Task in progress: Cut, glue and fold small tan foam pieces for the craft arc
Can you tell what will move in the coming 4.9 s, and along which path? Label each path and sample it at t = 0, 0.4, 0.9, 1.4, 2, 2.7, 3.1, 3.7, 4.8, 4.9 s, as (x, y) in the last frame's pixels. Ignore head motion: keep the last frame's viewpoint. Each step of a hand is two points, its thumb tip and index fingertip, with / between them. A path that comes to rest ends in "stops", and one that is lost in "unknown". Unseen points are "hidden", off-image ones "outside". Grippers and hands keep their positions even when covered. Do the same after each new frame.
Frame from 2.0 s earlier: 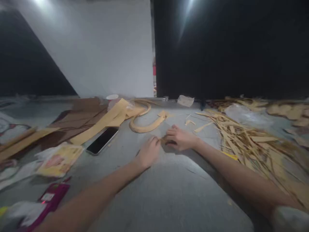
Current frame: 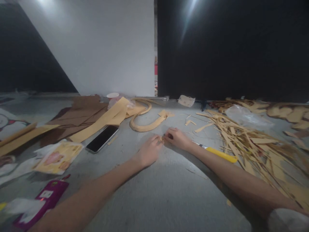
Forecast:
left hand: (157, 148)/(165, 144) (158, 148)/(165, 144) (157, 146)/(165, 142) (155, 145)/(165, 142) (155, 145)/(164, 142) (157, 148)/(166, 144) (157, 147)/(165, 145) (157, 147)/(165, 146) (161, 141)/(163, 140) (160, 142)/(165, 138)
right hand: (164, 136)/(167, 139) (169, 143)/(170, 146) (167, 142)/(164, 141) (164, 139)/(166, 141) (165, 138)/(166, 141) (165, 138)/(166, 140) (168, 139)/(171, 145) (168, 139)/(177, 147) (167, 139)/(168, 142) (168, 138)/(170, 142)

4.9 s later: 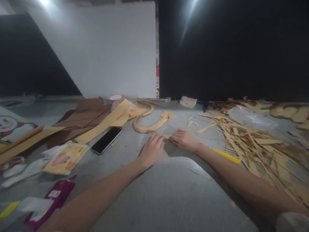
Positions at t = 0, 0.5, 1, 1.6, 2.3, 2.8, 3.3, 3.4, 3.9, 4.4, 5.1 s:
left hand: (163, 142)/(168, 139) (161, 146)/(168, 142) (160, 147)/(168, 143) (159, 146)/(167, 141) (159, 147)/(169, 143) (161, 147)/(169, 143) (161, 147)/(167, 141) (161, 147)/(168, 141) (162, 149)/(172, 146) (162, 149)/(171, 146) (160, 148)/(169, 145)
right hand: (170, 139)/(172, 143) (170, 141)/(168, 142) (168, 137)/(170, 140) (168, 136)/(170, 139) (168, 136)/(169, 136) (170, 140)/(176, 148) (167, 144)/(176, 152) (167, 143)/(175, 152) (170, 133)/(170, 137) (170, 135)/(171, 137) (169, 138)/(170, 141)

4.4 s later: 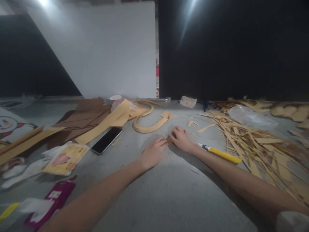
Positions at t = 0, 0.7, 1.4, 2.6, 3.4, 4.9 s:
left hand: (163, 149)/(171, 146) (161, 148)/(169, 145) (163, 147)/(170, 146) (160, 148)/(169, 146) (163, 147)/(170, 145) (159, 143)/(167, 142)
right hand: (170, 134)/(171, 137) (169, 138)/(170, 141) (173, 141)/(170, 144) (170, 139)/(168, 141) (173, 142)/(172, 145) (166, 141)/(167, 141)

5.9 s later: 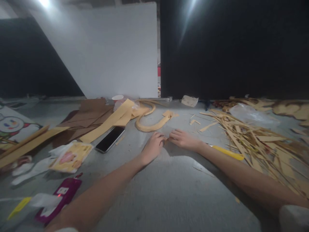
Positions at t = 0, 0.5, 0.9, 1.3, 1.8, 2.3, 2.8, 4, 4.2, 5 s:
small folded tan foam piece: (166, 139) (165, 135) (165, 136) (163, 136) (164, 134) (163, 135) (164, 137) (169, 132) stops
curved tan foam arc: (146, 129) (146, 129) (146, 129) (146, 129) (146, 129) (146, 129) (146, 129) (145, 128) (142, 134) (140, 137)
left hand: (161, 141)/(168, 141) (166, 136)/(165, 141) (165, 136)/(165, 140) (163, 137)/(165, 139) (163, 133)/(164, 135) (163, 134)/(164, 136) (164, 136)/(165, 140) (156, 136)/(156, 124) (160, 137)/(158, 128) (165, 139)/(165, 133)
right hand: (171, 141)/(170, 143) (168, 135)/(170, 139) (168, 135)/(166, 135) (168, 137)/(165, 139) (168, 139)/(164, 140) (166, 136)/(166, 139) (166, 136)/(167, 141) (170, 130)/(172, 134) stops

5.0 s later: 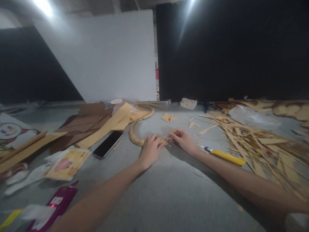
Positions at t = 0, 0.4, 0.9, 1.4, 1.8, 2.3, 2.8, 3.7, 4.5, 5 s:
small folded tan foam piece: (169, 137) (172, 134) (170, 135) (167, 137) (166, 137) (165, 137) (165, 137) (165, 137) (161, 121) (161, 121)
right hand: (169, 133)/(170, 136) (171, 133)/(171, 135) (172, 132)/(170, 136) (168, 136)/(169, 137) (169, 136)/(165, 136) (168, 137)/(169, 140) (168, 138)/(170, 142) (167, 138)/(170, 145) (166, 118)/(168, 115) (170, 116)/(170, 119)

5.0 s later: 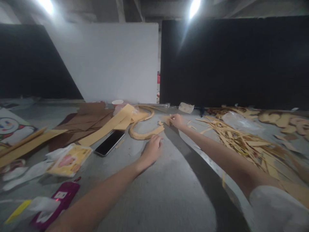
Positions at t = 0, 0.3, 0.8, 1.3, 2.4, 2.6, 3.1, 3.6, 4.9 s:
flat tan foam offcut: (167, 121) (170, 130) (167, 139) (169, 137) (167, 138) (167, 140) stops
left hand: (159, 143)/(165, 140) (159, 141)/(164, 139) (163, 137)/(162, 141) (155, 138)/(159, 134) (165, 138)/(162, 137) (166, 139)/(163, 140) (170, 142)/(168, 144) (170, 142)/(168, 146) (168, 144)/(165, 150)
right hand: (169, 119)/(169, 121) (174, 129)/(175, 132) (169, 140)/(171, 143) (176, 136)/(175, 138) (170, 142)/(170, 144) (170, 141)/(172, 143) (171, 139)/(171, 137) (171, 140)/(171, 136) (169, 142)/(169, 139)

